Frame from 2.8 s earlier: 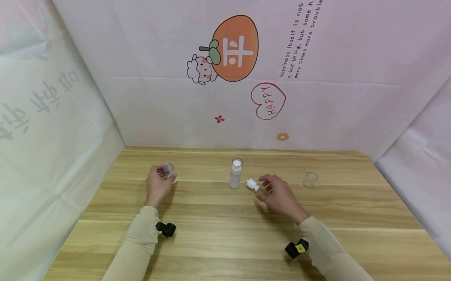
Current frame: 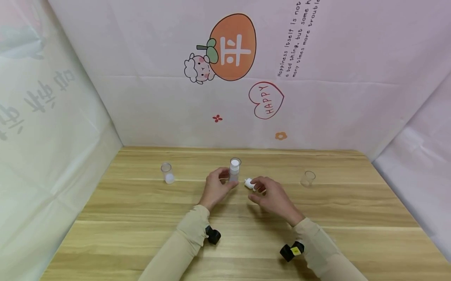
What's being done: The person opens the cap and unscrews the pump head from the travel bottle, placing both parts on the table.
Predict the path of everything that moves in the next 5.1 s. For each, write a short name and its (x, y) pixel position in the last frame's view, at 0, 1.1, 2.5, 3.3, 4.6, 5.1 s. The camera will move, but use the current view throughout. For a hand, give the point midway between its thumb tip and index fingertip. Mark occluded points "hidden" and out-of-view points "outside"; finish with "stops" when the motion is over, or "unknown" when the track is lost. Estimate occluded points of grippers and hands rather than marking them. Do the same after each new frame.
clear travel bottle body: (233, 178) (230, 177) (230, 186) (233, 188) (232, 189) (232, 192)
white pump head: (235, 166) (236, 165) (246, 185) (246, 186) stops
clear plastic cap: (235, 162) (238, 161) (250, 185) (251, 185) (252, 186) (256, 187)
left hand: (239, 176) (238, 175) (239, 187) (240, 189) stops

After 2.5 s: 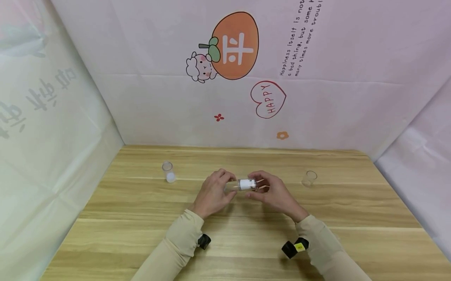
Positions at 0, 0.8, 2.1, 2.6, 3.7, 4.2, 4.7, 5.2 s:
white pump head: (247, 184) (248, 186) (248, 186) (248, 189) (239, 187) stops
clear plastic cap: (252, 184) (253, 185) (254, 186) (258, 187) (274, 178) (280, 180) stops
right hand: (251, 187) (252, 187) (253, 187) (254, 189) (272, 178) (277, 176) stops

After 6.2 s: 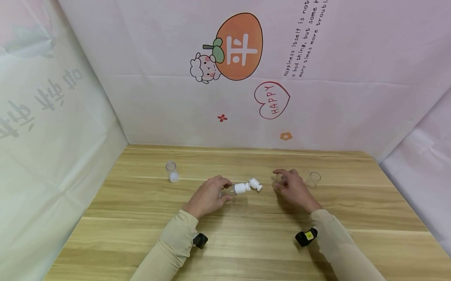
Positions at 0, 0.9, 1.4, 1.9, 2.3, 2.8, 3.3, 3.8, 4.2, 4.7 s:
right hand: (279, 178) (281, 176) (278, 176) (266, 182) (258, 187) (252, 192) stops

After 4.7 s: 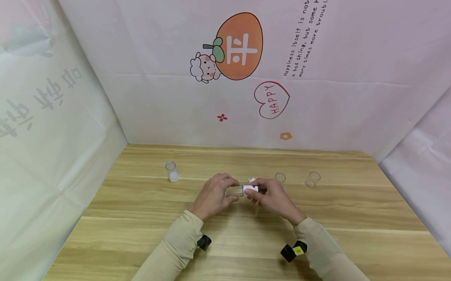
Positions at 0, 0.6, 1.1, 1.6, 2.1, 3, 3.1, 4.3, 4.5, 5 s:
clear travel bottle body: (235, 190) (235, 191) (235, 192) (235, 192) (236, 193) (235, 192) (235, 192) (233, 191) (230, 190) (216, 178)
left hand: (244, 192) (244, 193) (244, 194) (244, 195) (245, 194) (244, 193) (245, 194) (241, 193) (237, 191) (225, 178)

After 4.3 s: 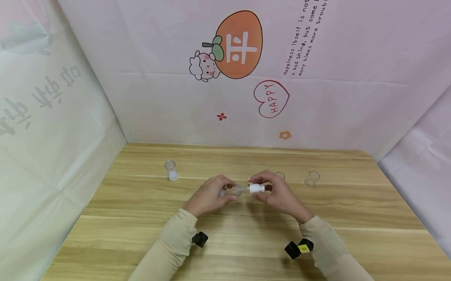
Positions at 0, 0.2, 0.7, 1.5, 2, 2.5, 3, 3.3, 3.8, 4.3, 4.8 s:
clear travel bottle body: (233, 190) (230, 189) (216, 177) (207, 172) (205, 172) (204, 172) (204, 173) (204, 173) (203, 172) (201, 174) (200, 175)
white pump head: (256, 188) (258, 187) (255, 189) (238, 192) (231, 188) (228, 185) stops
left hand: (240, 192) (237, 191) (224, 177) (215, 173) (212, 173) (211, 173) (211, 173) (211, 173) (210, 173) (208, 174) (207, 175)
right hand: (255, 189) (256, 188) (255, 189) (238, 192) (232, 189) (230, 184) (229, 181) (228, 180) (228, 179) (236, 181) (249, 184)

